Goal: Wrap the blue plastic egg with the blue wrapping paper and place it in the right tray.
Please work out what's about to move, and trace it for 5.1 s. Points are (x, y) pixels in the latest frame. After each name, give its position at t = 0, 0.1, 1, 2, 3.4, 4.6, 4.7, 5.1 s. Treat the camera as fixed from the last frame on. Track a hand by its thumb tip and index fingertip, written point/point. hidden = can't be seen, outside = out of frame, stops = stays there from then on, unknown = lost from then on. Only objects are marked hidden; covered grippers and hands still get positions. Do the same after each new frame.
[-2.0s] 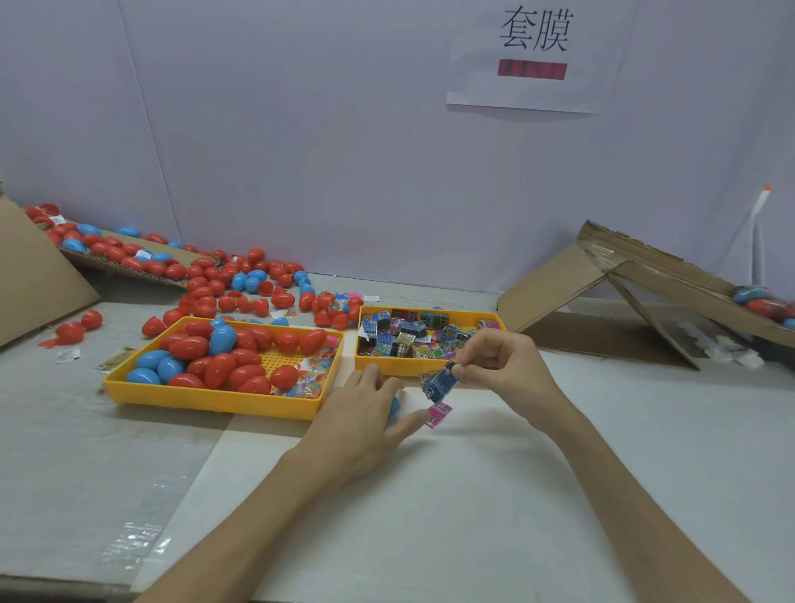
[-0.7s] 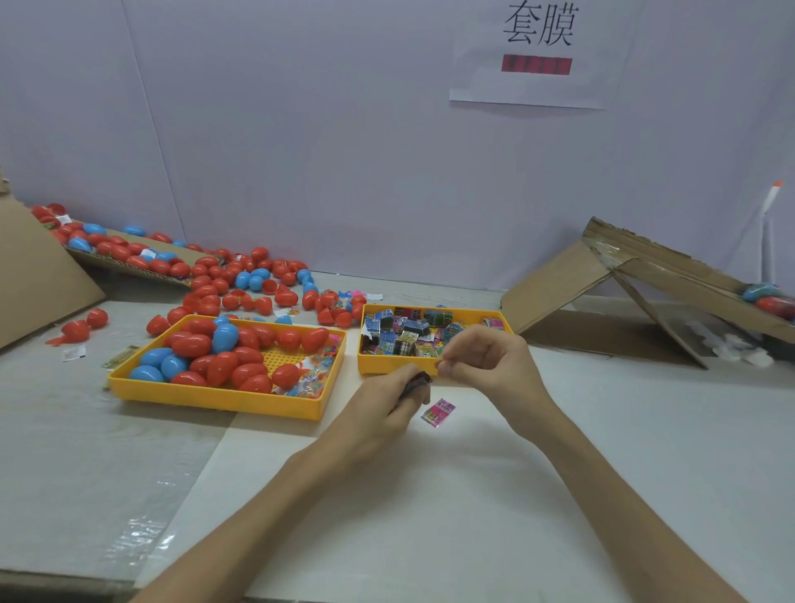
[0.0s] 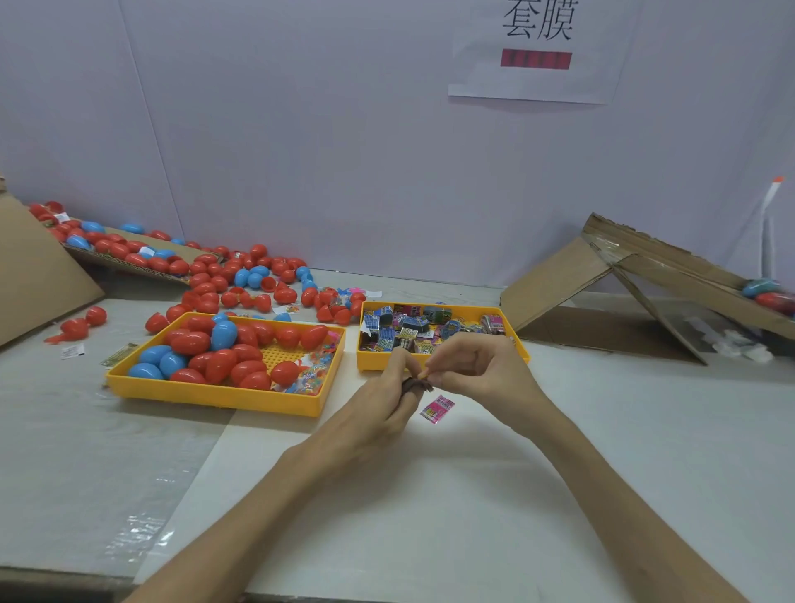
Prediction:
blue wrapping sleeve: (415, 383) (414, 382) (402, 373) (408, 373) (364, 341) (410, 380) (408, 388) (411, 387)
left hand: (417, 382)/(417, 380) (417, 380)/(416, 377) (399, 369)/(401, 365) (405, 365)/(407, 363) (376, 337)/(361, 344) (428, 377)/(409, 388) (427, 376)/(404, 388) (408, 374)/(395, 392)
right hand: (426, 376)/(426, 361) (423, 374)/(425, 357) (414, 369)/(419, 366) (417, 372)/(420, 358) (425, 366)/(410, 370) (417, 373)/(417, 374) (412, 377)/(414, 377) (422, 366)/(423, 366)

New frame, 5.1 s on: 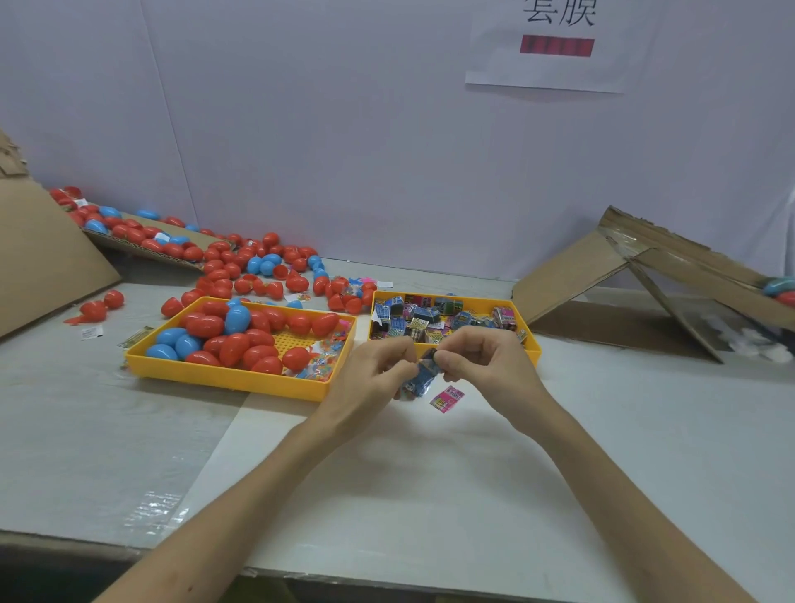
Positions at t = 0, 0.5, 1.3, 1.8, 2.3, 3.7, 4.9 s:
blue plastic egg: hidden hidden hidden (402, 381) (403, 352) (395, 361) (393, 361)
blue wrapping sleeve: (422, 375) (438, 363) (422, 366) (478, 386) stops
pink wrapping sleeve: (447, 398) (447, 398) (447, 398) (447, 398) (441, 398) (427, 364) (426, 357)
left hand: (420, 362)/(407, 380) (424, 375)/(421, 390) (430, 370)/(436, 362) (415, 388)/(419, 362) (405, 346)/(408, 351) (426, 370)/(426, 372) (430, 362)/(425, 369)
right hand: (434, 355)/(435, 355) (444, 350)/(444, 351) (435, 360)/(435, 353) (487, 371)/(484, 367) (439, 398)/(436, 395) (422, 368)/(430, 367) (432, 360)/(432, 341)

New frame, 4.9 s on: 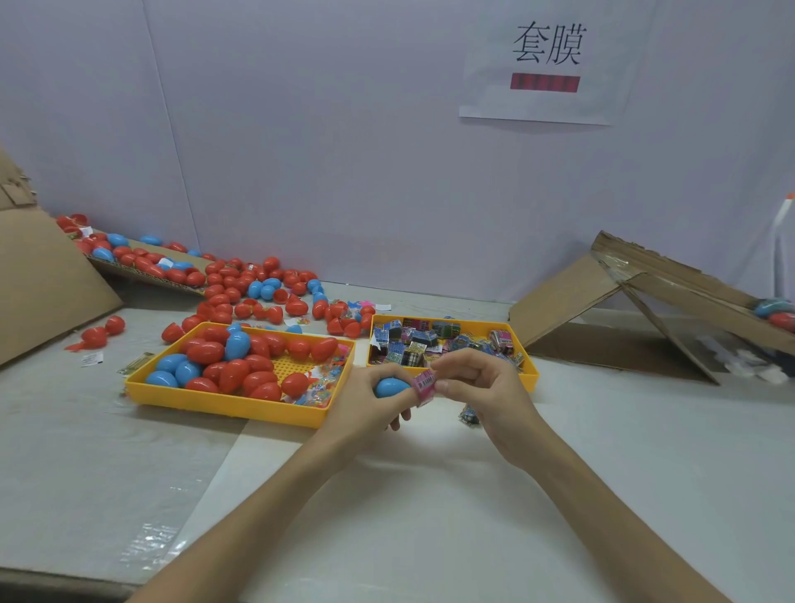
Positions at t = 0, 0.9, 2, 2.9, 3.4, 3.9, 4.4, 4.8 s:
blue plastic egg: (391, 389) (385, 373) (395, 373) (416, 385) stops
pink wrapping sleeve: (424, 384) (431, 376) stops
left hand: (428, 387)/(423, 394) (409, 362)/(415, 373) (398, 353)/(417, 365) (432, 390)/(427, 372) (438, 389)/(425, 370) (430, 395)/(418, 371) (424, 388)/(425, 362) (422, 390)/(423, 366)
right hand: (430, 386)/(430, 367) (447, 371)/(436, 346) (454, 362)/(441, 343) (444, 369)/(441, 359) (436, 382)/(434, 374) (434, 384)/(435, 381) stops

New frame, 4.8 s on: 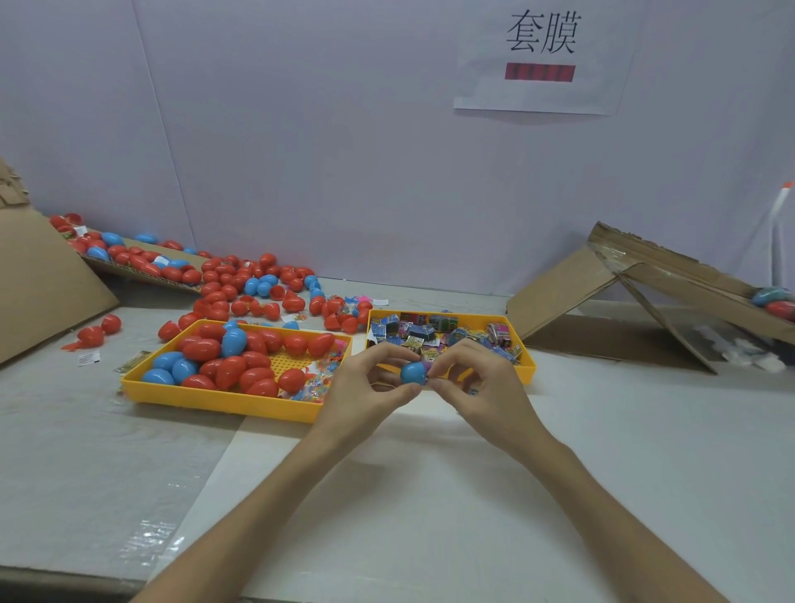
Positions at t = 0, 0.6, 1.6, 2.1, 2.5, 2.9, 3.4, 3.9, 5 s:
pink wrapping sleeve: (429, 368) (428, 369) (428, 376) (429, 376) (431, 367) (426, 360) (417, 351) stops
left hand: (419, 383)/(419, 360) (415, 385)/(417, 364) (421, 386)/(424, 364) (423, 386)/(427, 362) (424, 380)/(424, 361) (416, 375)/(418, 363) (407, 360)/(412, 356) (407, 364)/(412, 353) (410, 357)/(420, 348)
right hand: (428, 380)/(431, 377) (431, 379)/(433, 378) (429, 381)/(429, 380) (430, 379)/(429, 377) (431, 368)/(439, 355) (434, 365)/(443, 356) (425, 377)/(426, 354) (421, 379)/(422, 342) (423, 375)/(431, 347)

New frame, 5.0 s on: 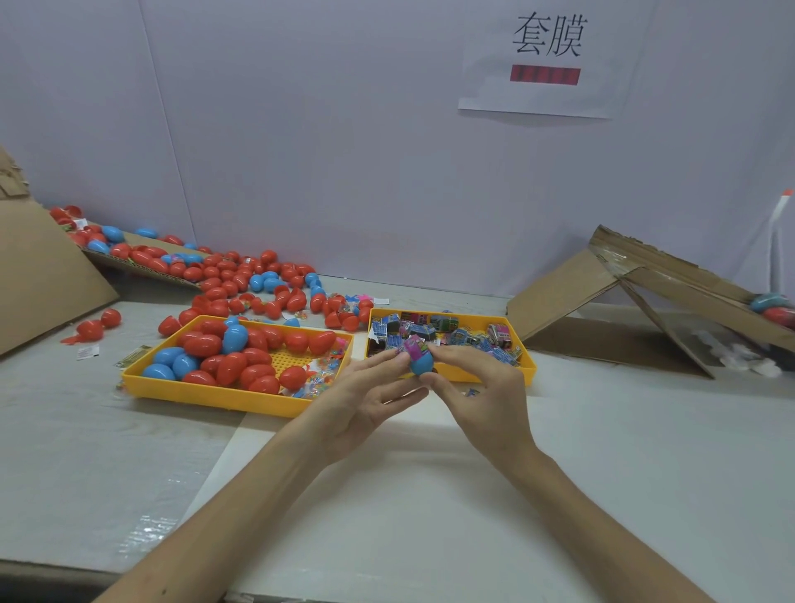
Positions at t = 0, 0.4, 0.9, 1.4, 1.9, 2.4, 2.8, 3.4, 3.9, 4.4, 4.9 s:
pink wrapping sleeve: (415, 348) (414, 354) (413, 349) (413, 356) (408, 358) (416, 359) (419, 363) (417, 357) (421, 360) stops
left hand: (413, 356)/(422, 348) (415, 365)/(431, 356) (414, 353)/(434, 351) (423, 362)/(439, 356) (421, 361)/(431, 356) (409, 349)/(425, 355) (414, 351)/(430, 349) (418, 354)/(422, 345) (425, 366)/(424, 347) (424, 367)/(431, 348) (425, 367)/(431, 349)
right hand: (425, 375)/(433, 347) (425, 384)/(432, 354) (429, 378)/(431, 342) (430, 383)/(432, 353) (425, 380)/(427, 350) (426, 363)/(431, 336) (428, 372)/(428, 346) (434, 360)/(432, 344) (435, 369)/(437, 363) (440, 368)/(437, 372) (441, 361)/(441, 358)

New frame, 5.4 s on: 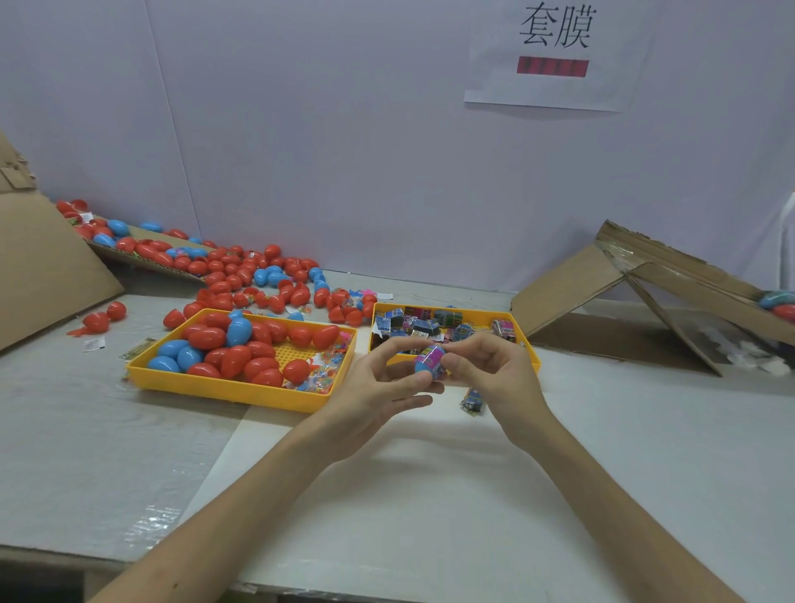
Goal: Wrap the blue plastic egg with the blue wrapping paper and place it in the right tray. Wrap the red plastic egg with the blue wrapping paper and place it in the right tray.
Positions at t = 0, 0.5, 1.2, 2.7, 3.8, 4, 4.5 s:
blue plastic egg: (429, 364) (431, 362) (427, 366) (627, 233) hidden hidden hidden
blue wrapping sleeve: (472, 402) (472, 402) (472, 402) (472, 402) (475, 399) (467, 394) (448, 394)
pink wrapping sleeve: (432, 359) (435, 356) (434, 361) (630, 233) hidden hidden hidden
red plastic egg: (325, 337) (325, 337) (325, 337) (325, 337) (325, 337) (324, 330) (378, 317)
left hand: (437, 372)/(437, 342) (435, 370)/(439, 341) (430, 379)/(431, 350) (413, 356)/(424, 359) (337, 333)/(330, 304) (327, 333)/(324, 317) (378, 317)/(381, 310)
right hand: (444, 355)/(442, 349) (449, 346)/(443, 346) (441, 353)/(438, 343) (605, 247)/(592, 243) (463, 394)/(459, 398) (456, 389)/(453, 392) (454, 397)/(449, 398)

